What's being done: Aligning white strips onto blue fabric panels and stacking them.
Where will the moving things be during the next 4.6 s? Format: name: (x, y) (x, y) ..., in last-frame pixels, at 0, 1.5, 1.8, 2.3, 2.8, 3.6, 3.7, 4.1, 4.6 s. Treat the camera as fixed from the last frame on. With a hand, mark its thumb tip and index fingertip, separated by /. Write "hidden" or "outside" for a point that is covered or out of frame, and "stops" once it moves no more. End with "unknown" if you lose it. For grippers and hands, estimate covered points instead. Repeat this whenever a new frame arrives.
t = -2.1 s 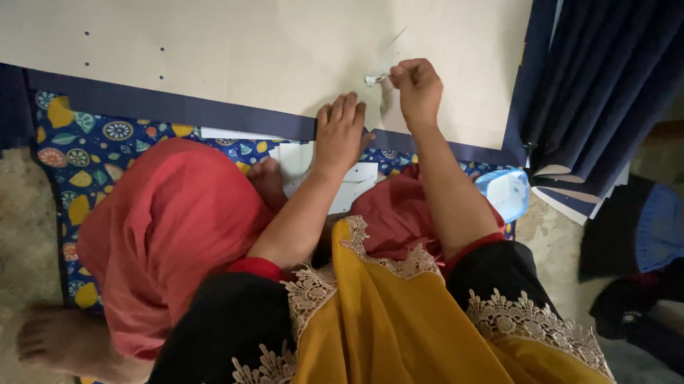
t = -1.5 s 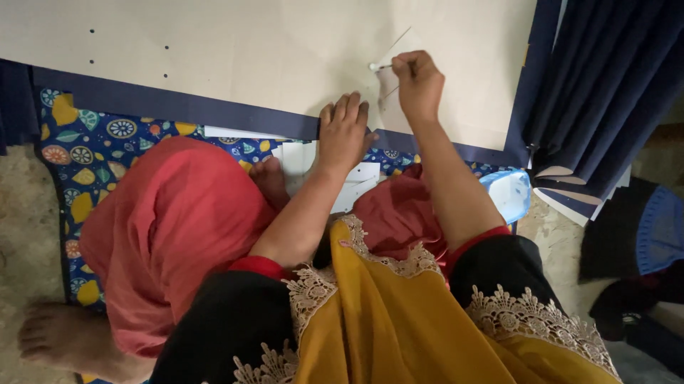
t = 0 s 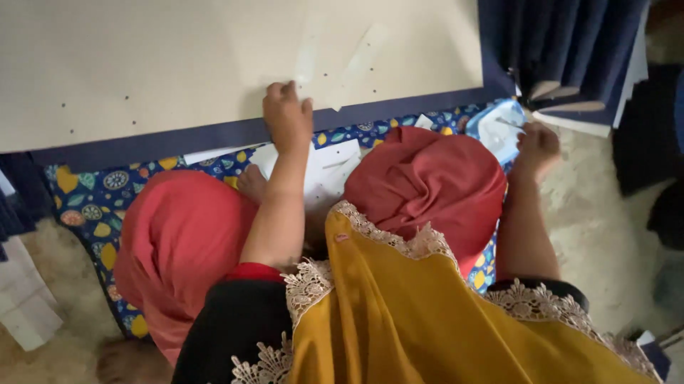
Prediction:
thin glue brush: (514, 125) (500, 150) stops
white strip with punched holes: (308, 48) (358, 57) (376, 67) (354, 93) (331, 95) (283, 55) (299, 59) (379, 26) (406, 32)
white strip with punched holes: (358, 65) (358, 65) (358, 65) (358, 65) (358, 65) (358, 65) (358, 65) (358, 65) (337, 65)
left hand: (308, 101)/(292, 83) (337, 107)/(316, 75) (349, 121)/(328, 83) (315, 132)/(306, 85) (294, 122)/(284, 79) (316, 115)/(297, 79) (321, 117)/(304, 81) (327, 117)/(299, 83) (312, 89)/(297, 55)
right hand: (530, 126)/(529, 128) (360, 100)/(359, 92) (363, 106)/(370, 104) (447, 58)/(449, 59) (389, 86)/(396, 70) (316, 134)/(329, 98) (317, 131)/(331, 99) (395, 72)/(410, 46) (412, 70)/(414, 49)

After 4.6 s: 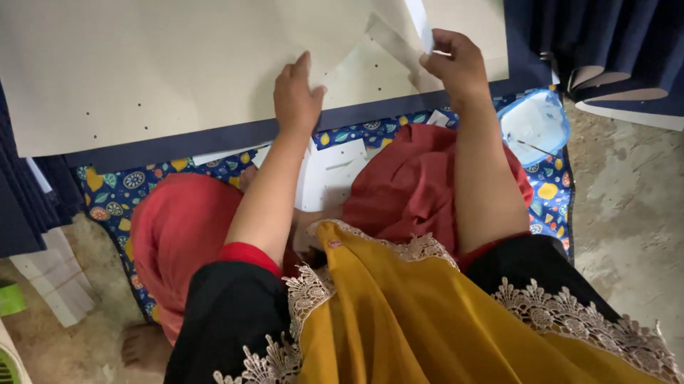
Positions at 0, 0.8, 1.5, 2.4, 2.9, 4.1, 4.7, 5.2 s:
white strip with punched holes: (418, 19) (354, 92) stops
white strip with punched holes: (348, 61) (299, 38) stops
left hand: (321, 88)/(305, 54) (324, 100)/(308, 88) (323, 104)/(312, 91) (324, 105)/(314, 92) (323, 102)/(331, 94) (341, 118)/(333, 92) (348, 116)/(320, 87) (356, 132)/(356, 96)
right hand: (424, 62)/(427, 38) (402, 97)/(399, 71) (397, 100)/(396, 76) (398, 92)/(400, 74) (400, 88)/(391, 85) (395, 83)/(384, 76) (396, 86)/(383, 79) (388, 88)/(379, 80)

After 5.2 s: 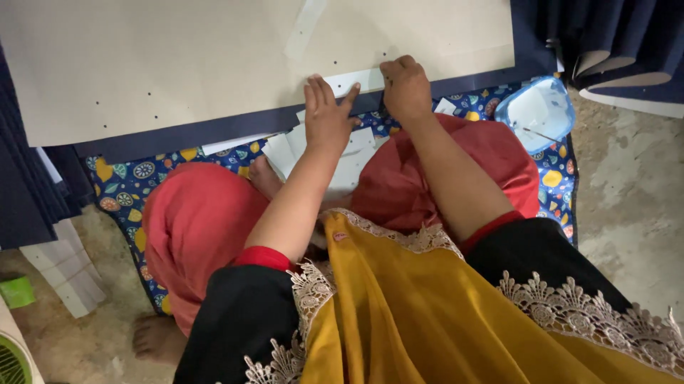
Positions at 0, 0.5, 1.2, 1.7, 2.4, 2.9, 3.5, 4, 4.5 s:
white strip with punched holes: (306, 21) (306, 21) (306, 21) (306, 21) (306, 21) outside (277, 8) (237, 25) (134, 137)
left hand: (359, 118)/(358, 83) (358, 116)/(356, 82) (355, 122)/(345, 82) (348, 121)/(346, 88) (347, 106)/(337, 80) (302, 54)/(281, 21) (295, 66)/(297, 57) (248, 69)/(252, 54) (121, 129)/(136, 113)
right hand: (390, 73)/(381, 65) (372, 99)/(366, 73) (407, 96)/(392, 72) (381, 89)/(373, 73) (367, 105)/(350, 84) (370, 104)/(350, 83) (358, 79)/(353, 63) (295, 71)/(293, 46) (240, 125)/(217, 85)

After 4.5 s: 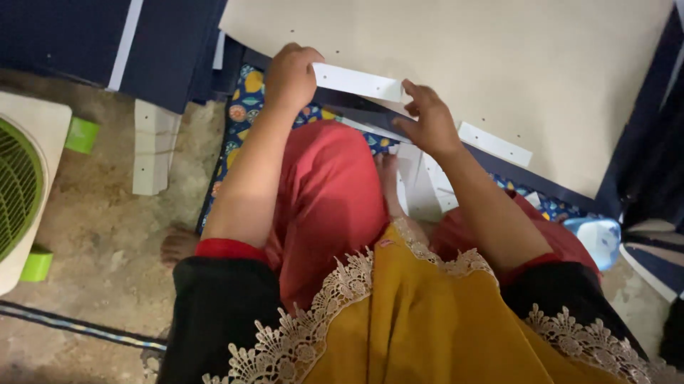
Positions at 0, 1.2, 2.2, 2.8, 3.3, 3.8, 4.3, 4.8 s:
white strip with punched holes: (358, 82) (311, 60) stops
left hand: (305, 64)/(323, 60) (280, 53)/(276, 41) (279, 54)/(275, 42) (277, 55)/(274, 42) (277, 56)/(275, 43) (277, 54)/(274, 42) (320, 61)/(289, 51) (322, 62)/(284, 40)
right hand: (398, 121)/(406, 82) (352, 94)/(359, 73) (351, 85)/(346, 82) (351, 91)/(345, 80) (354, 90)/(344, 77) (356, 91)/(343, 77) (355, 91)/(347, 85) (350, 96)/(336, 66)

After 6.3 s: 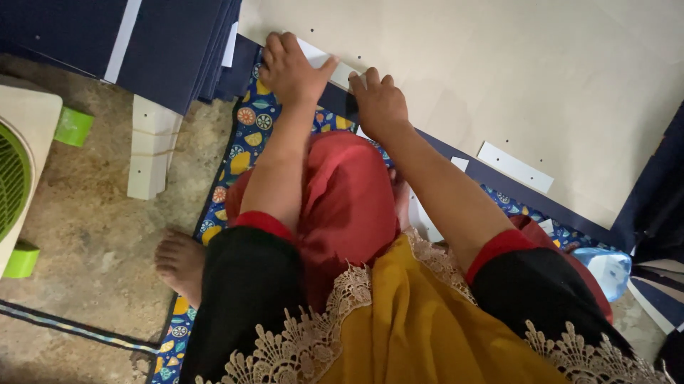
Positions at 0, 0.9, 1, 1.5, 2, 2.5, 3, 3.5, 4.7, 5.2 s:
large navy panel with beige backing: (481, 73) (481, 73) (481, 73) (481, 73) (481, 73) (481, 73) (481, 73) (481, 73) (498, 38) (539, 0)
left hand: (333, 58)/(290, 36) (331, 56)/(289, 36) (341, 64)/(292, 37) (328, 58)/(290, 40) (306, 59)/(291, 42) (332, 74)/(289, 38) (316, 47)/(281, 30) (341, 71)/(283, 32) (488, 183)/(481, 137) (476, 113)/(467, 81)
right hand: (368, 112)/(354, 73) (370, 106)/(363, 80) (371, 107)/(363, 81) (368, 109)/(361, 80) (370, 108)/(360, 81) (368, 109)/(361, 79) (366, 107)/(358, 79) (364, 107)/(354, 76) (584, 190)/(590, 194) (542, 193)/(564, 192)

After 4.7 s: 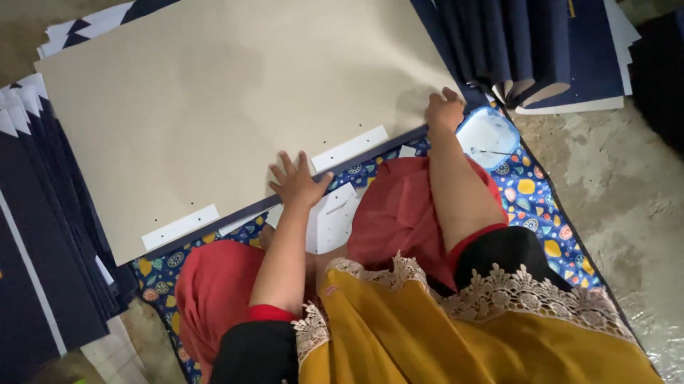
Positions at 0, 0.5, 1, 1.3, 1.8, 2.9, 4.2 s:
large navy panel with beige backing: (244, 101) (233, 67) (222, 71) (246, 63) (252, 67) (267, 108) (282, 116)
left hand: (330, 176)/(301, 154) (281, 147)/(260, 135) (350, 165)/(342, 140) (336, 164)/(325, 132) (333, 180)/(322, 143) (230, 167)/(231, 155) (289, 180)/(278, 145)
right hand: (434, 92)/(444, 88) (396, 131)/(414, 112) (349, 170)/(356, 168) (382, 129)/(385, 113) (361, 148)/(359, 125) (309, 173)/(296, 155) (322, 161)/(310, 135)

